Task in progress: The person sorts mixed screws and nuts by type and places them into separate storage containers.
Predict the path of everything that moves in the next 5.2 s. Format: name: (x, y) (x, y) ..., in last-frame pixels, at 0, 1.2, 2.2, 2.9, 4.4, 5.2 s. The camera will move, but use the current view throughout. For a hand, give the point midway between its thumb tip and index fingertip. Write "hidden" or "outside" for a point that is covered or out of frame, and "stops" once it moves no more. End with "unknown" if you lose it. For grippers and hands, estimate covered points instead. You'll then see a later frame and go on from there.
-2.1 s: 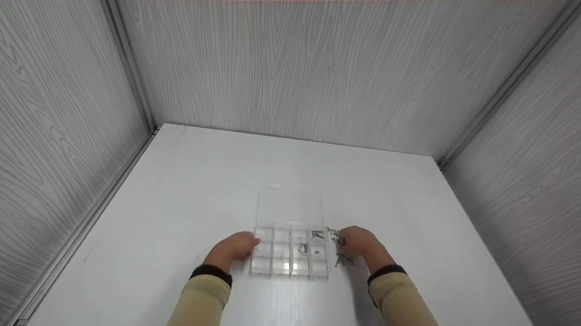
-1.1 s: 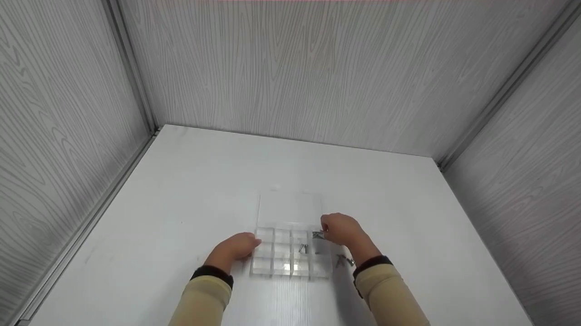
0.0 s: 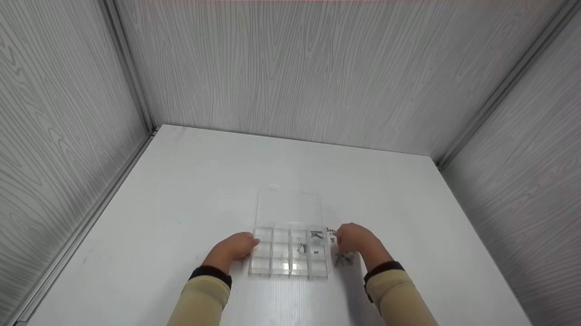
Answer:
right hand: (340, 245) (335, 241) (316, 230) (332, 235) (339, 253) (326, 246)

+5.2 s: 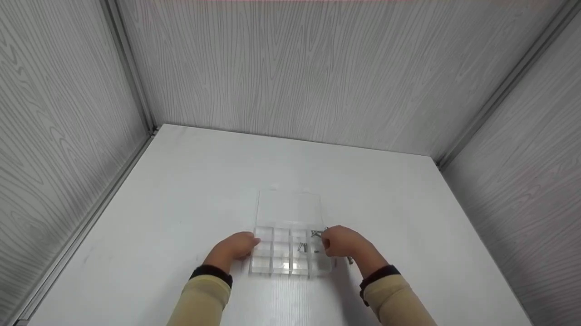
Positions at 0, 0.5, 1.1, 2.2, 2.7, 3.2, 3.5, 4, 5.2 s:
right hand: (326, 246) (322, 251) (332, 250) (336, 252) (328, 248) (323, 251) (324, 245) (332, 245) (333, 244)

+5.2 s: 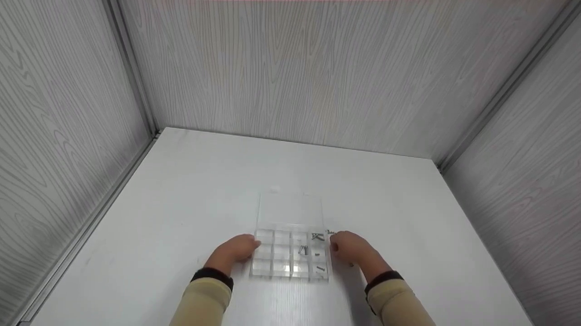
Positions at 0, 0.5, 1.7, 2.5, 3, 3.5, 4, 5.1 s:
right hand: (333, 247) (332, 237) (306, 228) (334, 232) (337, 239) (338, 237) (325, 234) (328, 233)

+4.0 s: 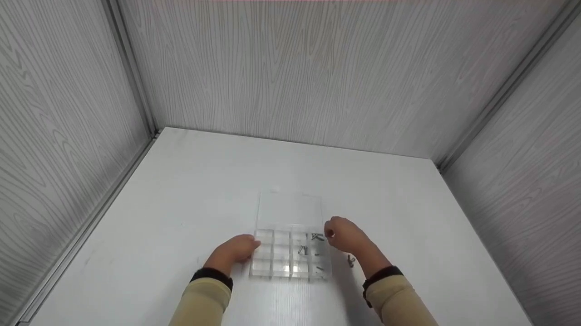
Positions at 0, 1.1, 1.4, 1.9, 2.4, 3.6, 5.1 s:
right hand: (324, 234) (328, 233) (335, 234) (336, 240) (337, 238) (301, 253) (333, 245)

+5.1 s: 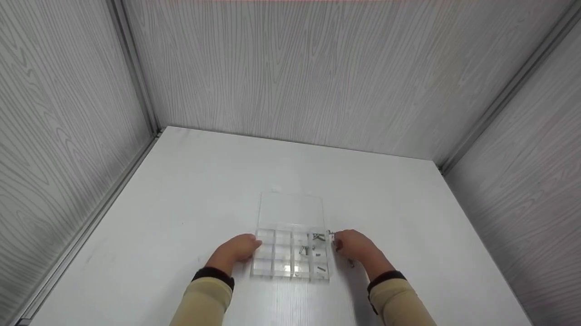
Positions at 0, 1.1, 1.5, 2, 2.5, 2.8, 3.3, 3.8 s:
small metal nut: hidden hidden hidden hidden hidden (302, 261) (302, 273) (302, 273)
right hand: (334, 245) (334, 245) (335, 243) (324, 238) (302, 252) (301, 256) (314, 236) (332, 236)

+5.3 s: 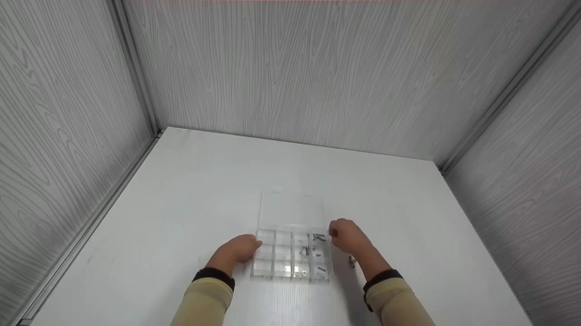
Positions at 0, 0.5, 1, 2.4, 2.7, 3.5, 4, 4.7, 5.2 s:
metal hex nut: hidden (309, 247) (304, 256) (303, 269) stops
right hand: (328, 233) (309, 244) (302, 253) (335, 239) (330, 233) (339, 231) (351, 250) (349, 301) (347, 306)

